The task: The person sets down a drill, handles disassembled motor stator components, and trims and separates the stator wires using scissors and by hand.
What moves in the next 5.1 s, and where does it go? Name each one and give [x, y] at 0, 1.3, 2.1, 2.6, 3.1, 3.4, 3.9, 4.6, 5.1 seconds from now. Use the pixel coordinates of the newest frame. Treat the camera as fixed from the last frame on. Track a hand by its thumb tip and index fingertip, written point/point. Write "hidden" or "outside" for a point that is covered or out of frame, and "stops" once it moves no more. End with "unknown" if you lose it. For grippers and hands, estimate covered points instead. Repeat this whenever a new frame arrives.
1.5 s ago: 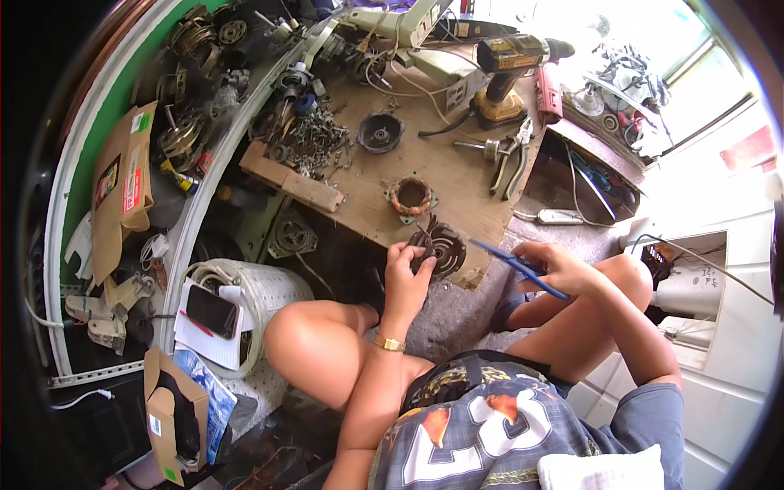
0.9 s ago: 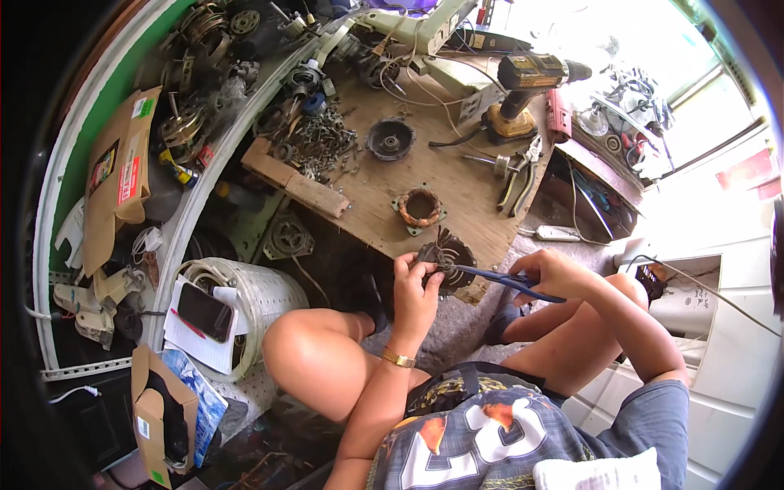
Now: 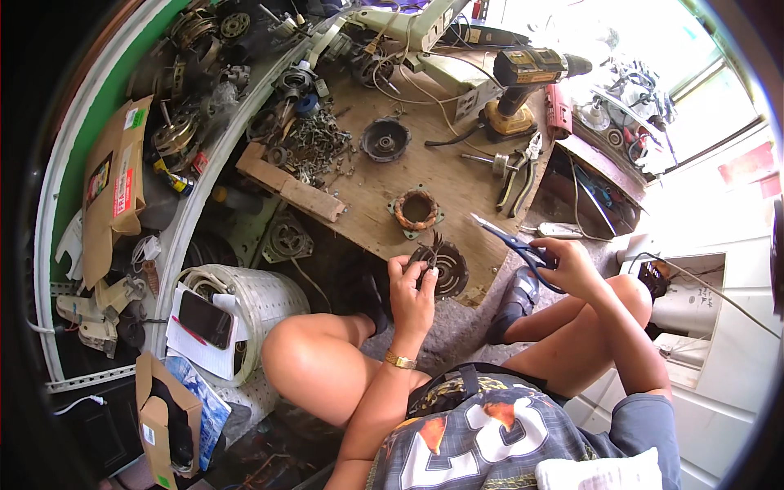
blue-handled scissors: [517, 246] [515, 258] [515, 258] [515, 258] [515, 258] [515, 258] [490, 245] [499, 289] [492, 286]
right hand: [534, 273]/[533, 248] [453, 276]/[437, 267] [452, 275]/[443, 263] [448, 277]/[451, 267] [445, 278]/[451, 266] [454, 275]/[456, 263] [515, 291]/[510, 259] [523, 322]/[513, 305] [513, 314]/[507, 306]

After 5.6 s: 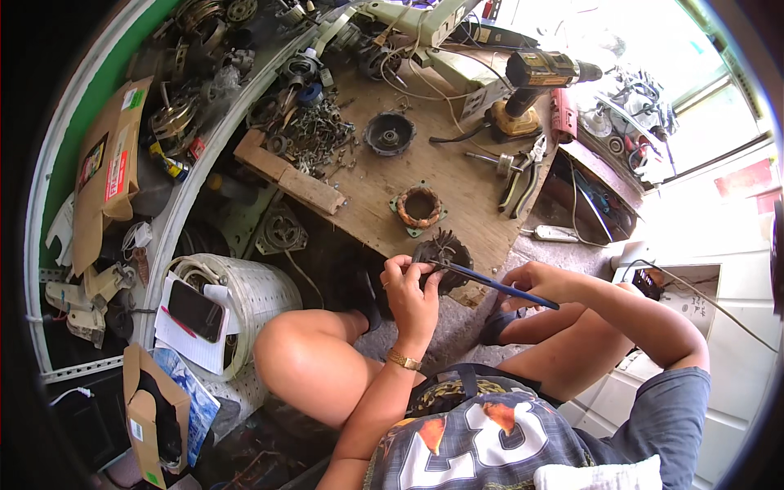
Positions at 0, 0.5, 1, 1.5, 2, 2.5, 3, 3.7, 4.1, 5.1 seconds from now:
round dark metal motor end cap: [443, 263] [444, 263] [441, 262] [446, 268] [444, 273] [447, 283] stops
left hand: [439, 276]/[429, 272] [436, 276]/[430, 271] [416, 268]/[416, 251] [423, 268]/[420, 254] [421, 266]/[417, 255] [422, 273]/[401, 246] [425, 273]/[394, 244] [425, 272]/[403, 254] [428, 270]/[405, 258] [427, 274]/[408, 263]
right hand: [503, 311]/[501, 301] [507, 307]/[499, 299] [501, 319]/[491, 312] [491, 315]/[482, 296] [500, 307]/[488, 288] [490, 311]/[481, 287] [492, 315]/[478, 292] [487, 315]/[475, 297] [492, 311]/[478, 296] [494, 314]/[485, 299]

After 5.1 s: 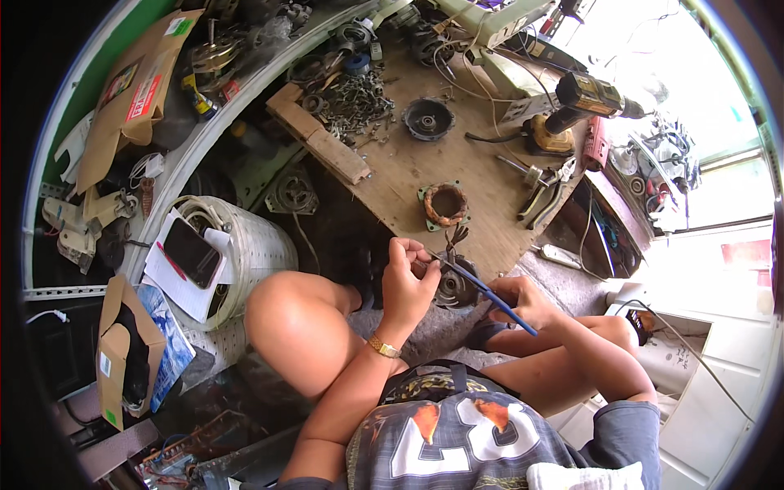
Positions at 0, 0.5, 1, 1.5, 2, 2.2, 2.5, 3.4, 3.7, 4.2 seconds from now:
blue-handled scissors: [481, 287] [488, 286] [481, 288] [476, 282] [486, 277] [515, 277] [512, 193] stops
round dark metal motor end cap: [452, 282] [457, 279] [453, 269] [459, 276] [453, 276] [453, 285] [450, 278] [459, 341] [462, 349] [472, 345]
bundle of short stator wires: [456, 239] [460, 238] [457, 235] [456, 239] [447, 200] stops
left hand: [435, 264]/[418, 249] [441, 270]/[438, 264] [442, 276]/[440, 268] [445, 283]/[444, 272] [438, 275]/[439, 272] [440, 286]/[441, 282] [441, 306]/[440, 274] [456, 353]/[468, 331] [453, 352]/[467, 332] [457, 340]/[469, 323]
right hand: [490, 318]/[484, 302] [498, 320]/[488, 305] [491, 321]/[486, 300] [490, 317]/[491, 282] [508, 308]/[503, 287] [525, 297]/[525, 265] [525, 232]/[533, 202] [462, 357]/[467, 346] [466, 364]/[474, 357] [481, 363]/[489, 357]

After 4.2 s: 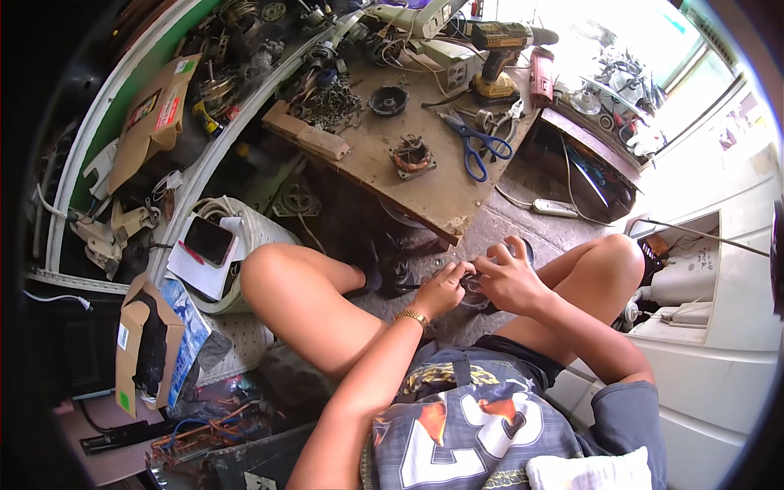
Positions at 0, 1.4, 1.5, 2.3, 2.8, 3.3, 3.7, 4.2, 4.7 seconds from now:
round dark metal motor end cap: [474, 287] [467, 267] stops
left hand: [459, 287]/[466, 268] [385, 141]/[386, 131] [392, 145]/[387, 141] [407, 153]/[406, 151] [411, 151]/[402, 154] [413, 148]/[403, 154] [410, 139]/[405, 142] [404, 151]/[393, 155] [405, 153]/[397, 157]
right hand: [482, 293]/[488, 286] [424, 145]/[421, 142] [423, 148]/[420, 144] [435, 166]/[433, 163] [437, 166]/[438, 168] [439, 165]/[438, 162] [433, 161]/[430, 160] stops

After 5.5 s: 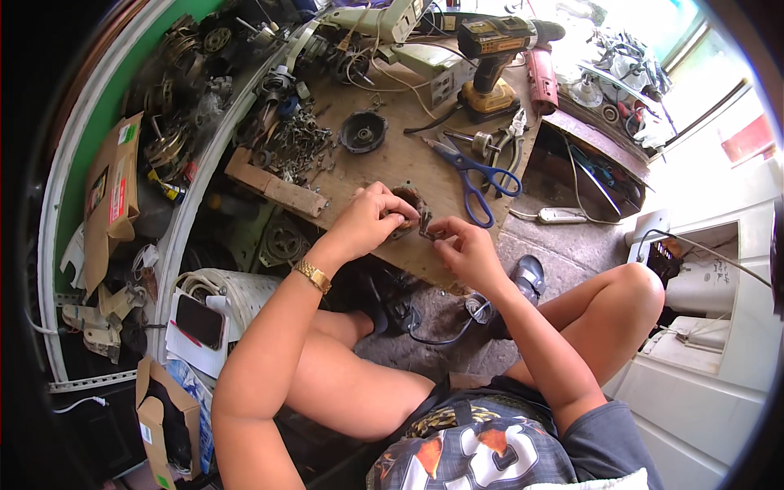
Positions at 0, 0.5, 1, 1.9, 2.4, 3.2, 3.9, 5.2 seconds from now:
blue-handled scissors: [464, 164] [464, 164] [464, 164] [464, 164] [464, 164] [464, 164] [470, 164] [465, 261]
bundle of short stator wires: [425, 225] [424, 237] [424, 237] [417, 237] [419, 233] [419, 235] [416, 239] [414, 239]
left hand: [400, 221]/[412, 217] [387, 205]/[397, 197] [392, 252]/[390, 252] [413, 254]/[414, 257] [408, 252]/[410, 256] [424, 248]/[412, 242] [400, 247]/[410, 237] [419, 247]/[420, 240]
right hand: [440, 244]/[433, 232] [449, 239]/[449, 226] [456, 251]/[462, 236] [428, 262]/[426, 239] [440, 245]/[443, 240] [434, 243]/[441, 240] [499, 189]/[489, 146] [472, 306]/[479, 258]

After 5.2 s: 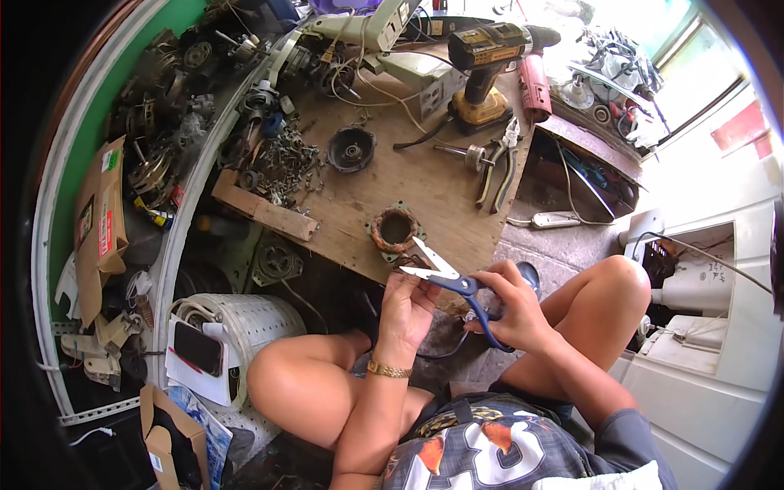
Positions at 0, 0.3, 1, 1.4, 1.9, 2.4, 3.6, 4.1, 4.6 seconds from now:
blue-handled scissors: [461, 284] [473, 247] [459, 290] [454, 287] [454, 287] [457, 289] [473, 196] [460, 211] [460, 211]
left hand: [413, 269]/[414, 261] [409, 271]/[407, 265] [411, 272]/[409, 260] [415, 274]/[406, 260] [420, 274]/[404, 262] [419, 275]/[404, 263] [406, 278]/[398, 273] [408, 282]/[395, 274] [404, 285]/[388, 268]
right hand: [470, 327]/[475, 278] [463, 274]/[468, 243] [473, 328]/[471, 288] [472, 321]/[467, 280] [470, 322]/[465, 284] [482, 316]/[468, 286] [492, 232]/[478, 214] [426, 285]/[430, 272] [425, 269]/[428, 258]

